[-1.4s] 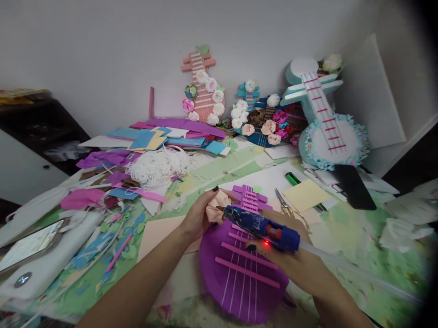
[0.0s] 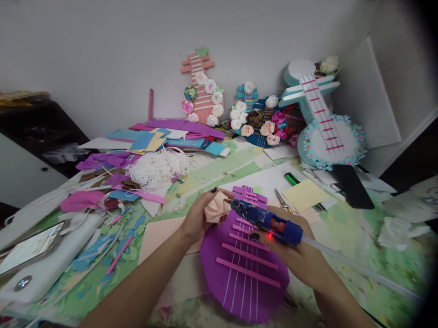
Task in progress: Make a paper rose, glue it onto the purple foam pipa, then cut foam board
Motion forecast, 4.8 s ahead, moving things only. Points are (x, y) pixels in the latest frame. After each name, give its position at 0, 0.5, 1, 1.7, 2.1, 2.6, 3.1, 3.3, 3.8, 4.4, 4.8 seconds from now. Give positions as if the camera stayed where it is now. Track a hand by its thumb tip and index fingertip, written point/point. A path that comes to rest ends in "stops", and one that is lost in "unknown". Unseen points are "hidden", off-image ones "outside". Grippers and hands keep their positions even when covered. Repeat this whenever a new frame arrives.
peach paper rose: (217, 208) (213, 203) (212, 203) (214, 202) (214, 202) (217, 206) (217, 205) (217, 203) (230, 207) (228, 209) (229, 214)
blue hot glue gun: (268, 221) (267, 223) (261, 233) (255, 238) (264, 237) (263, 234) (265, 238) (283, 231) (329, 217) (335, 219) (339, 219)
left hand: (220, 190)/(233, 197) (215, 187)/(226, 195) (212, 186)/(224, 194) (213, 189)/(224, 191) (211, 187)/(223, 192) (216, 189)/(227, 195) (216, 188)/(225, 193) (218, 187)/(224, 191) (242, 212)/(232, 202) (240, 209)/(233, 198) (233, 206)/(231, 208)
right hand: (255, 229)/(268, 237) (255, 232)/(267, 239) (251, 239)/(260, 246) (243, 243)/(261, 255) (251, 245)/(264, 252) (243, 244)/(261, 247) (246, 248)/(260, 250) (260, 244)/(268, 241) (313, 222)/(306, 224) (320, 224)/(312, 223) (321, 224)/(315, 221)

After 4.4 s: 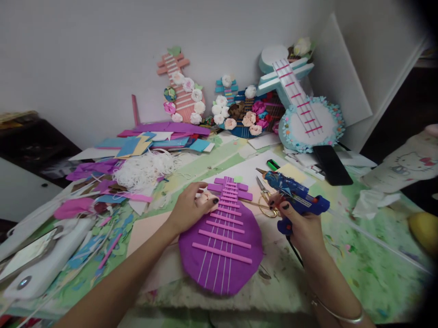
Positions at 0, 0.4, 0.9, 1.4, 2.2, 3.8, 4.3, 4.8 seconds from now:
peach paper rose: (205, 199) (206, 204) (207, 204) (207, 204) (206, 207) (176, 312) outside (173, 269)
blue hot glue gun: (294, 195) (298, 195) (299, 196) (299, 198) (298, 198) outside outside outside
purple foam pipa: (222, 236) (222, 236) (222, 236) (222, 236) (222, 236) (245, 247) (263, 303) (247, 227)
left hand: (214, 197)/(210, 189) (209, 195)/(208, 198) (207, 195)/(212, 197) (213, 202)/(210, 201) (205, 213)/(212, 205) (189, 309)/(194, 267) outside (190, 263)/(184, 243)
right hand: (280, 201)/(277, 202) (281, 201)/(280, 200) (283, 202)/(282, 202) (281, 204)/(281, 204) (281, 205)/(280, 205) outside outside outside

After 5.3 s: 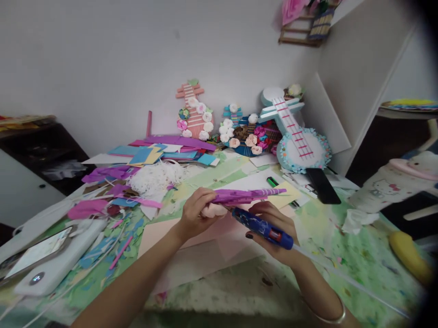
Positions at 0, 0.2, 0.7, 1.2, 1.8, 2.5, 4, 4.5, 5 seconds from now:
peach paper rose: (215, 210) (216, 215) (213, 216) (212, 216) (213, 215) (214, 214) (208, 196) stops
blue hot glue gun: (264, 229) (262, 229) (262, 234) (254, 234) (259, 232) (260, 229) (282, 196) stops
purple foam pipa: (243, 196) (247, 199) (247, 204) (247, 204) (245, 202) (244, 201) (232, 195) stops
left hand: (222, 212)/(220, 201) (222, 215)/(222, 203) (225, 216)/(223, 205) (226, 217)/(223, 204) (225, 214)/(222, 203) (224, 213)/(221, 202) (214, 190)/(209, 188) (208, 191)/(207, 185) (208, 190)/(207, 186)
right hand: (250, 234)/(250, 225) (249, 234)/(252, 224) (251, 236)/(251, 225) (245, 233)/(241, 224) (249, 234)/(249, 227) (250, 233)/(252, 225) (260, 200)/(264, 197) (262, 201)/(267, 198) (263, 202)/(268, 199)

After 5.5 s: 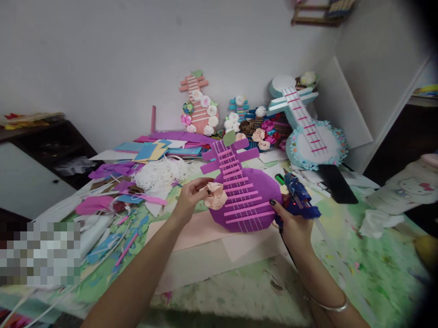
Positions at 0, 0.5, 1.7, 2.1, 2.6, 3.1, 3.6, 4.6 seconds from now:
left hand: (212, 190)/(214, 181) (210, 201)/(217, 187) (219, 207)/(222, 190) (221, 207)/(218, 191) (218, 205)/(220, 191) (220, 210)/(216, 197) (217, 210)/(217, 189) (216, 192)/(214, 185)

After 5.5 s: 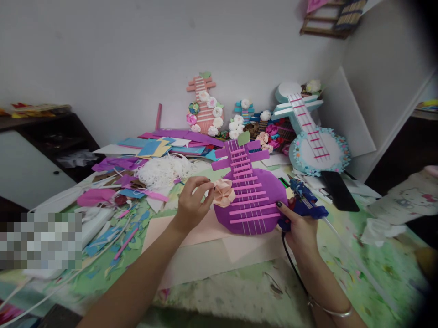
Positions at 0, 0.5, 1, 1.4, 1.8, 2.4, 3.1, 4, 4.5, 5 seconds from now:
peach paper rose: (224, 193) (223, 193) (231, 181) (230, 176) (223, 197) (221, 197) (227, 196) stops
blue hot glue gun: (305, 200) (306, 200) (302, 202) (301, 203) (300, 200) (284, 209) (271, 196) (256, 207) stops
purple foam pipa: (248, 193) (249, 192) (254, 191) (251, 196) (247, 208) (239, 214) (240, 219) (239, 225) stops
left hand: (211, 189)/(214, 188) (213, 189)/(209, 178) (230, 205)/(220, 177) (229, 201)/(217, 172) (227, 205)/(224, 189) (222, 202)/(222, 197) (230, 199)/(228, 196) (231, 200)/(230, 199) stops
right hand: (279, 202)/(290, 202) (281, 202)/(292, 202) (279, 202)/(289, 203) (279, 201)/(288, 204) (277, 202)/(285, 203) (266, 214)/(272, 214) (262, 206)/(258, 198) (251, 218)/(250, 212) (250, 217)/(249, 210) (250, 217)/(247, 209)

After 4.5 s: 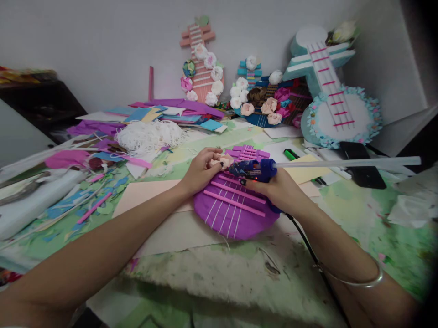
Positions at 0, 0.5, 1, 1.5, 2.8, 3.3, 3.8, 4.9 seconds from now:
peach paper rose: (222, 162) (223, 162) (223, 162) (224, 163) (226, 163) (237, 162) (233, 157) (246, 159)
blue hot glue gun: (255, 170) (254, 170) (259, 170) (278, 164) (284, 162) (293, 176) (293, 181) (280, 184)
purple foam pipa: (234, 196) (234, 196) (234, 195) (236, 193) (241, 196) (261, 201) (260, 195) (258, 186)
left hand: (221, 164)/(222, 165) (222, 164)/(223, 164) (224, 164)/(222, 167) (222, 158)/(227, 164) (214, 171)/(217, 152) (229, 171)/(229, 153) (227, 167)/(224, 159) (243, 186)/(235, 144)
right hand: (245, 183)/(245, 176) (245, 183)/(243, 176) (250, 183)/(247, 175) (265, 180)/(264, 175) (269, 181)/(263, 169) (280, 195)/(280, 189) (281, 198)/(283, 193) (278, 195)/(285, 194)

